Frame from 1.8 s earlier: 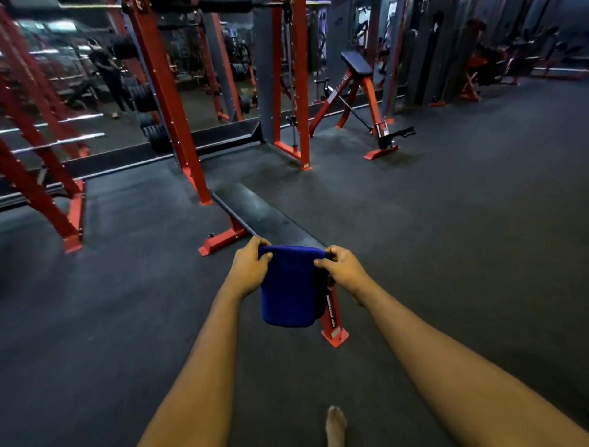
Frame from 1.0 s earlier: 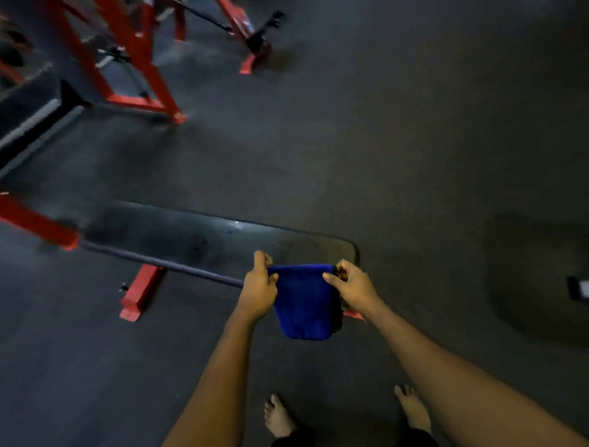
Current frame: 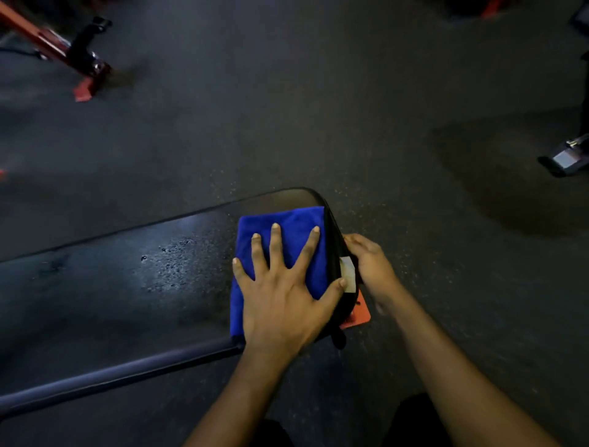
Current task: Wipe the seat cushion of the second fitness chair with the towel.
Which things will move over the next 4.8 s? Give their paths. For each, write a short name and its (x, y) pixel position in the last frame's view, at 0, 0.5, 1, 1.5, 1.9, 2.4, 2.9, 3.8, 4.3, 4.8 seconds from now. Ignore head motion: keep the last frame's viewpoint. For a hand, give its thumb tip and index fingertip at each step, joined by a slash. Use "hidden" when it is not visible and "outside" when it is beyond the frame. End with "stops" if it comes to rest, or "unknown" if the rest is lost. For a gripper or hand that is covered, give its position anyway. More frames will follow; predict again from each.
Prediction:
blue folded towel: (283, 269) (287, 280) (291, 269) (295, 250) (295, 251) (295, 230) (279, 216) (270, 245) (280, 241) (297, 270)
left hand: (343, 279)/(313, 225) (333, 289)/(325, 241) (329, 268)/(329, 229) (337, 250)/(333, 214) (336, 251)/(333, 214) (330, 229)/(332, 200) (308, 215)/(306, 187) (299, 241)/(304, 207) (314, 238)/(323, 208) (337, 269)/(329, 231)
right hand: (345, 244)/(333, 248) (345, 244)/(339, 259) (347, 249)/(336, 254) (346, 250)/(333, 256) (345, 248)/(336, 257) (350, 248)/(346, 262) (351, 251)/(338, 254) (350, 243)/(340, 225) (351, 249)/(337, 232) (366, 252)/(348, 252)

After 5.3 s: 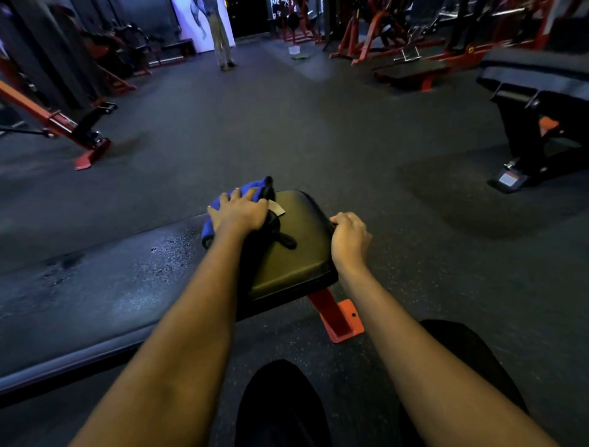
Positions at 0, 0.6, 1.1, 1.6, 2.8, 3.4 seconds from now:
blue folded towel: (239, 214) (258, 232) (267, 227) (265, 229) (212, 227) (175, 261)
left hand: (259, 202)/(252, 188) (282, 207)/(269, 201) (108, 301)/(100, 298) (105, 313)/(68, 317) (28, 333)/outside (30, 335)/outside
right hand: (344, 217)/(331, 222) (340, 213)/(331, 221) (236, 224)/(238, 200) (239, 227)/(228, 211) (185, 223)/(177, 208) (150, 270)/(131, 251)

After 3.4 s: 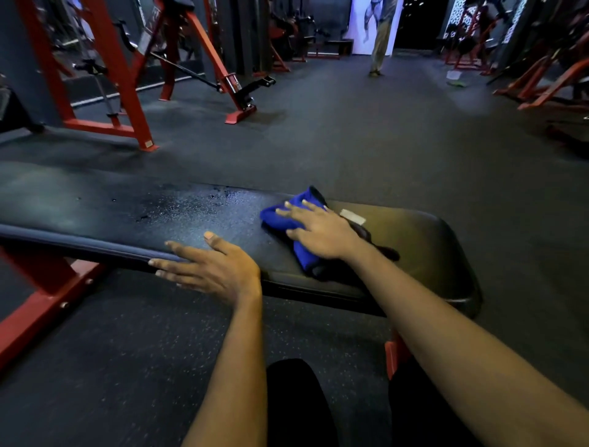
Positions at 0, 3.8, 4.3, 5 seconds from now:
blue folded towel: (311, 230) (320, 257) (270, 245) (239, 249)
left hand: (206, 235)/(172, 246) (177, 245)/(147, 262) (176, 251)/(150, 257) (134, 263)/(148, 260)
right hand: (292, 229)/(282, 206) (297, 261)/(281, 234) (242, 249)/(226, 224) (213, 263)/(188, 242)

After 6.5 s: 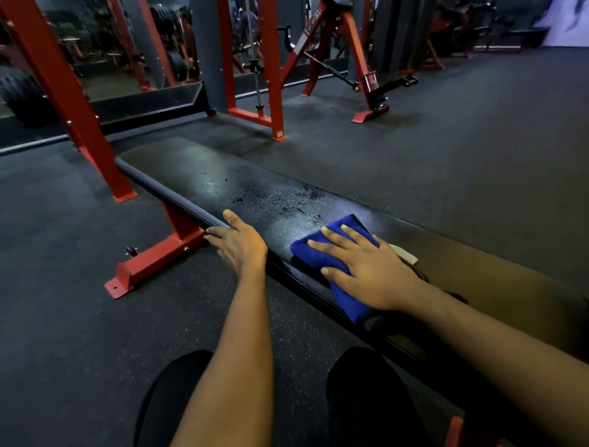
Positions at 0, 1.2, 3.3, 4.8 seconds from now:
blue folded towel: (354, 269) (382, 240) (320, 243) (331, 214)
left hand: (225, 214)/(206, 232) (226, 210)/(207, 231) (218, 213)/(214, 223) (203, 197)/(188, 214)
right hand: (324, 268)/(312, 239) (364, 239)/(353, 216) (297, 231)/(316, 217) (317, 205)/(323, 185)

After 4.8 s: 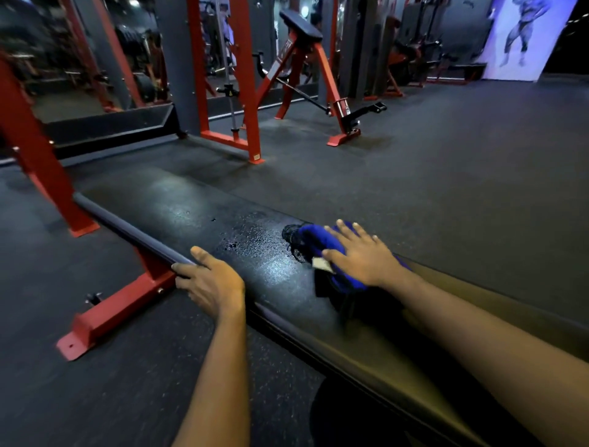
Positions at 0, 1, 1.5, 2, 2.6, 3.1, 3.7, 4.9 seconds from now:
blue folded towel: (341, 260) (319, 299) (301, 310) (254, 268) (354, 279) (364, 264) (306, 257) (250, 225)
left hand: (192, 250)/(171, 268) (164, 272)/(190, 271) (144, 281)/(183, 274) (151, 273)/(172, 265) (191, 270)/(170, 270) (201, 271)/(172, 269) (196, 279)/(177, 270) (167, 251)/(146, 249)
right hand: (325, 251)/(328, 225) (276, 311)/(274, 261) (257, 323)/(255, 271) (218, 270)/(222, 238) (310, 269)/(331, 241) (330, 249)/(346, 228) (271, 248)/(288, 223) (223, 231)/(219, 208)

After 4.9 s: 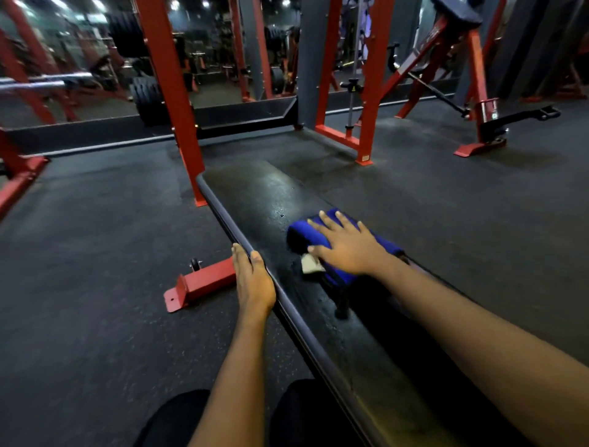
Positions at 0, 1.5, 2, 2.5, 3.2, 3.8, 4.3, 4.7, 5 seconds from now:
blue folded towel: (341, 247) (302, 264) (303, 297) (319, 292) (369, 338) (364, 316) (322, 253) (306, 247) (303, 250)
left hand: (251, 254)/(235, 245) (213, 241)/(231, 235) (213, 237)/(226, 232) (227, 238)/(227, 234) (242, 234)/(224, 237) (240, 234)/(225, 235) (235, 242)/(229, 238) (223, 242)/(227, 235) (210, 228)/(220, 229)
right hand: (311, 247)/(313, 219) (260, 260)/(270, 229) (264, 293)/(275, 253) (280, 283)/(294, 249) (326, 318)/(344, 276) (320, 306)/(339, 262) (282, 246)/(304, 219) (269, 235)/(292, 213) (269, 240)/(290, 216)

